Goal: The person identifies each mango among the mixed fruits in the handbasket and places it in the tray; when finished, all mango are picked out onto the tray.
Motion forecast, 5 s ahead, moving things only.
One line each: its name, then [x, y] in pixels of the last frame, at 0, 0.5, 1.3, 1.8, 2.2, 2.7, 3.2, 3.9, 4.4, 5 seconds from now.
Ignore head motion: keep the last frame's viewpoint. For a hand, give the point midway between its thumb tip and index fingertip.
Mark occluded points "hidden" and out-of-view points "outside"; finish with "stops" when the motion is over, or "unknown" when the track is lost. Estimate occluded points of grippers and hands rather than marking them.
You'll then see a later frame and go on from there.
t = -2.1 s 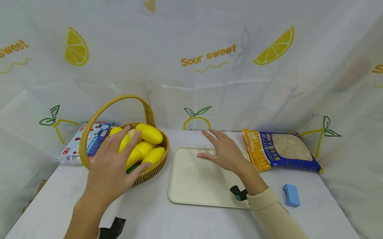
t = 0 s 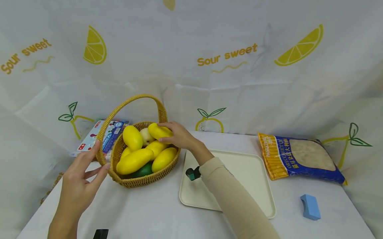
yellow mango: [160, 132] [161, 133] [165, 129] [195, 125] [206, 136] [202, 152] [197, 157] [194, 158] [194, 157] [198, 158]
right hand: [162, 132] [164, 134] [170, 128] [202, 121] [211, 131] [206, 149] [202, 153] [199, 154] [200, 152] [204, 151]

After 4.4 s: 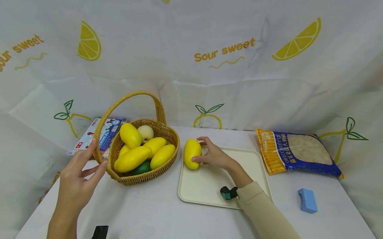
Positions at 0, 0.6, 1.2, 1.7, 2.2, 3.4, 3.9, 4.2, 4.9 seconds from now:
right hand: [198, 149] [202, 148] [206, 143] [196, 134] [171, 139] [136, 154] [133, 158] [133, 158] [136, 159]

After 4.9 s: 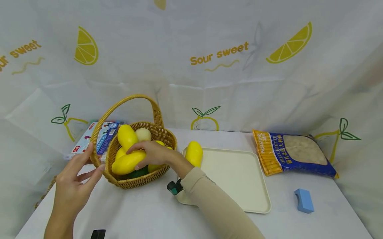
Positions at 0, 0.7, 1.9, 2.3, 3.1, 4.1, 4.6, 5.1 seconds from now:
yellow mango: [129, 163] [134, 152] [175, 132] [198, 131] [217, 133] [219, 150] [218, 155] [214, 157]
right hand: [134, 162] [138, 150] [180, 134] [201, 130] [218, 129] [221, 142] [219, 149] [219, 152]

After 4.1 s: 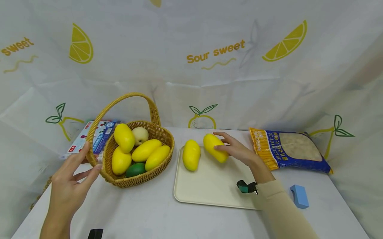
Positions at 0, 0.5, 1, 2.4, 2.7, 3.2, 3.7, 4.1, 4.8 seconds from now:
yellow mango: [216, 148] [215, 154] [211, 155] [204, 156] stops
right hand: [218, 140] [216, 147] [216, 150] [211, 153] [211, 152] [213, 151] [215, 151] [215, 149] [207, 141]

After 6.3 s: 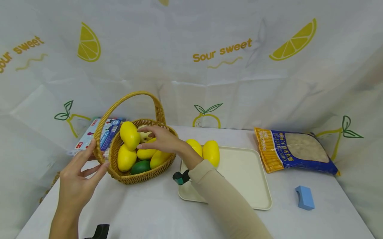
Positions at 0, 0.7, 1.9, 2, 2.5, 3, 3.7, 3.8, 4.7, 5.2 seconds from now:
yellow mango: [130, 135] [129, 135] [128, 136] [128, 136] [132, 135] [144, 130] [168, 127] [173, 125] [225, 132] [232, 142]
right hand: [141, 139] [130, 135] [129, 139] [129, 139] [134, 133] [147, 127] [174, 124] [179, 123] [231, 128] [238, 138]

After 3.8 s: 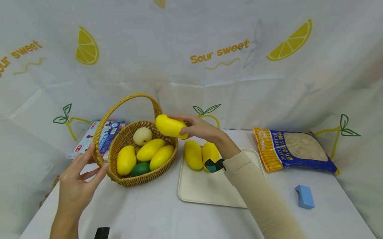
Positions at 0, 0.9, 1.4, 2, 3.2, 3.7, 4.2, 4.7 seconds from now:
yellow mango: [172, 127] [223, 133] [230, 142] [231, 150] [227, 156] stops
right hand: [178, 125] [230, 129] [237, 138] [239, 145] [233, 151] [233, 152] stops

